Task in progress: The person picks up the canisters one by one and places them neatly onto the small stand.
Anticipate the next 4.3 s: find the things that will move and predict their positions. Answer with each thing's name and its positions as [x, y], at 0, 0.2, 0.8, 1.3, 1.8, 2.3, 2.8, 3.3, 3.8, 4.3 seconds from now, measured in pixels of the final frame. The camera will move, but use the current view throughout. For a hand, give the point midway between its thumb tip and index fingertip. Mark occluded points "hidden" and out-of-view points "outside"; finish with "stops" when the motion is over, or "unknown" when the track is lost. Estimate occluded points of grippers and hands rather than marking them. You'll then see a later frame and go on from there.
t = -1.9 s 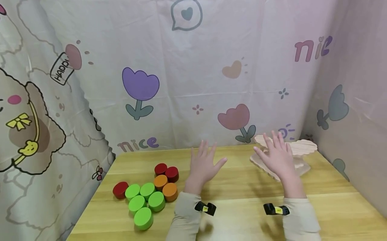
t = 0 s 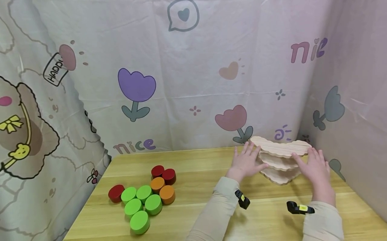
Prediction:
three-tier wooden stand: [281, 159] [277, 159] [263, 162] [250, 164] [237, 167] [226, 171] stops
right hand: [302, 151] [298, 151] [281, 152] [268, 155] [256, 158] [244, 162] [243, 159] stops

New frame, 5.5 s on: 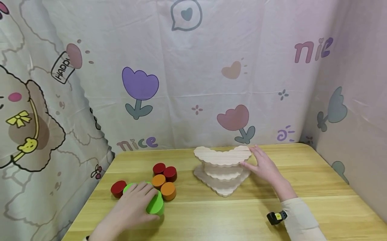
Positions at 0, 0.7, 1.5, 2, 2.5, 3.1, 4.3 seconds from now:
green round canister: [155, 205] [179, 185] [199, 166] [212, 156] [228, 146] [240, 143] [242, 145]
left hand: [154, 208] [177, 189] [198, 168] [212, 157] [227, 146] [239, 144] [241, 145]

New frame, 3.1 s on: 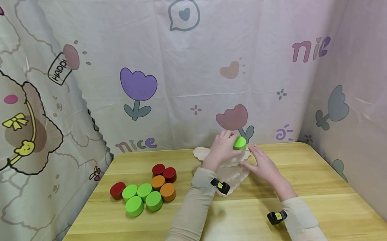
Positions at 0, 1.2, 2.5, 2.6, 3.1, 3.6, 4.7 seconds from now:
left hand: [238, 144] [240, 144] [209, 166] [207, 170] [186, 186] [164, 197] [152, 202]

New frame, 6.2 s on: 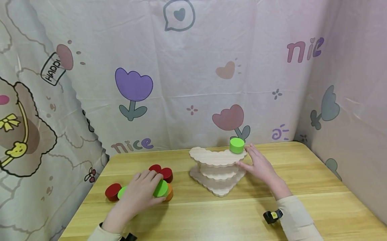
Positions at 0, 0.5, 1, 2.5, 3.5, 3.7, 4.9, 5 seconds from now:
green round canister: [160, 189] [177, 177] [192, 165] [224, 150] stops
left hand: [159, 190] [175, 178] [189, 166] [223, 151] [225, 150] [224, 150] [189, 183] [184, 186]

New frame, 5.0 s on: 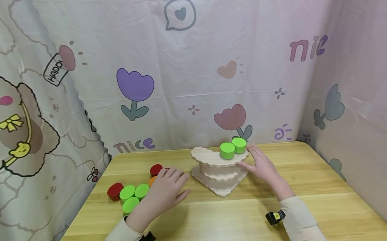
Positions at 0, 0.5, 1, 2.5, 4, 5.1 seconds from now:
green round canister: [131, 206] [131, 206] [131, 206] [133, 208] [165, 180] [195, 157]
left hand: [185, 186] [161, 197] [142, 207] [127, 211] [159, 182] [190, 158]

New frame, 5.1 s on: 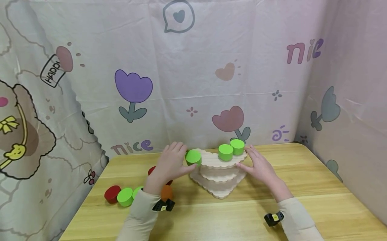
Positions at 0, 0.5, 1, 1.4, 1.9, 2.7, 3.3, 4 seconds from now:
green round canister: [193, 159] [203, 153] [208, 152] stops
left hand: [188, 160] [198, 156] [203, 155] [205, 154] [206, 152] [196, 158] [177, 179] [162, 193]

